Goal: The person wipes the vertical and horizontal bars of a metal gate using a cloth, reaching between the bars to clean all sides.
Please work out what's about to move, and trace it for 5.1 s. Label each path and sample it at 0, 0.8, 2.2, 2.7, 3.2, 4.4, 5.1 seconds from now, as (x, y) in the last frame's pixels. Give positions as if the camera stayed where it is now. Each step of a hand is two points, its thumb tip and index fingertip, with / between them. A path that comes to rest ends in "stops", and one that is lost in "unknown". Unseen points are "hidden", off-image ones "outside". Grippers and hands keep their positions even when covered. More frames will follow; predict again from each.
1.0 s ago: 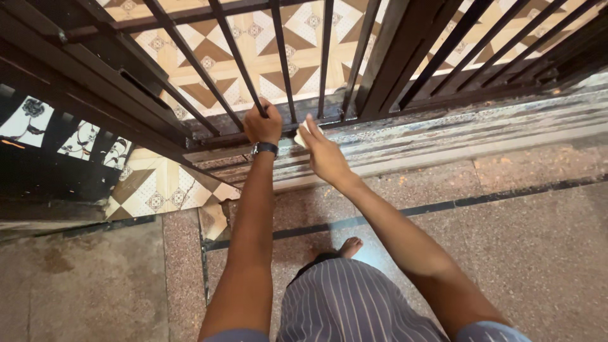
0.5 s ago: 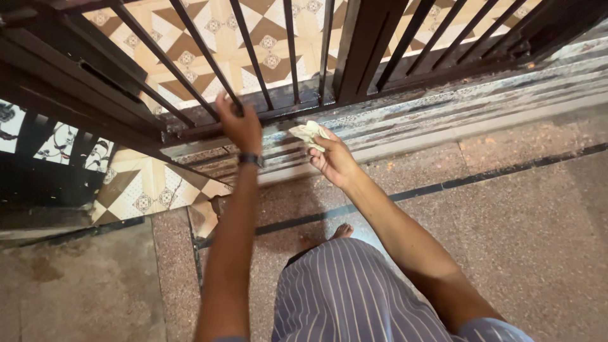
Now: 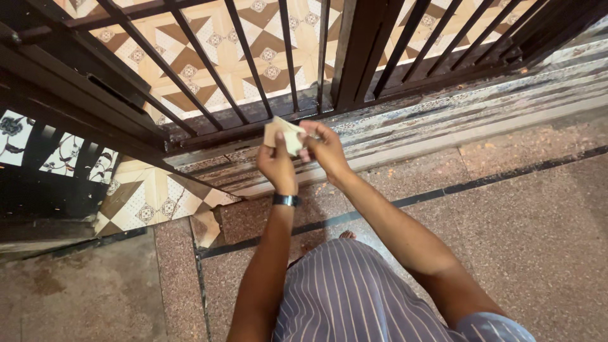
small white cloth: (286, 135) (285, 98) (287, 96) (285, 91) (278, 84) (279, 51) (274, 23)
left hand: (279, 134)/(277, 131) (288, 97)/(286, 89) (294, 101)/(293, 92) (291, 95)/(291, 87) (288, 87)/(291, 89) (287, 66)/(288, 56) (282, 41)/(274, 20)
right hand: (303, 137)/(301, 128) (275, 29)/(261, 37) (264, 27)/(243, 32) (264, 36)/(252, 24) (296, 46)/(316, 0) (313, 13)/(308, 31) (312, 19)/(307, 34)

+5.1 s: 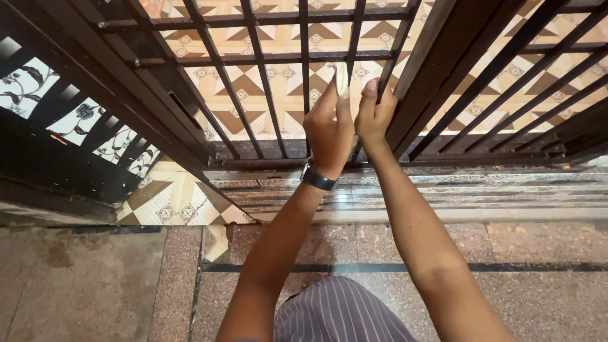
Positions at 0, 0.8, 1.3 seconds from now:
small white cloth: (340, 79) (343, 32) (343, 42)
left hand: (343, 95)/(340, 76) (336, 55)/(337, 36) (339, 54)/(335, 38)

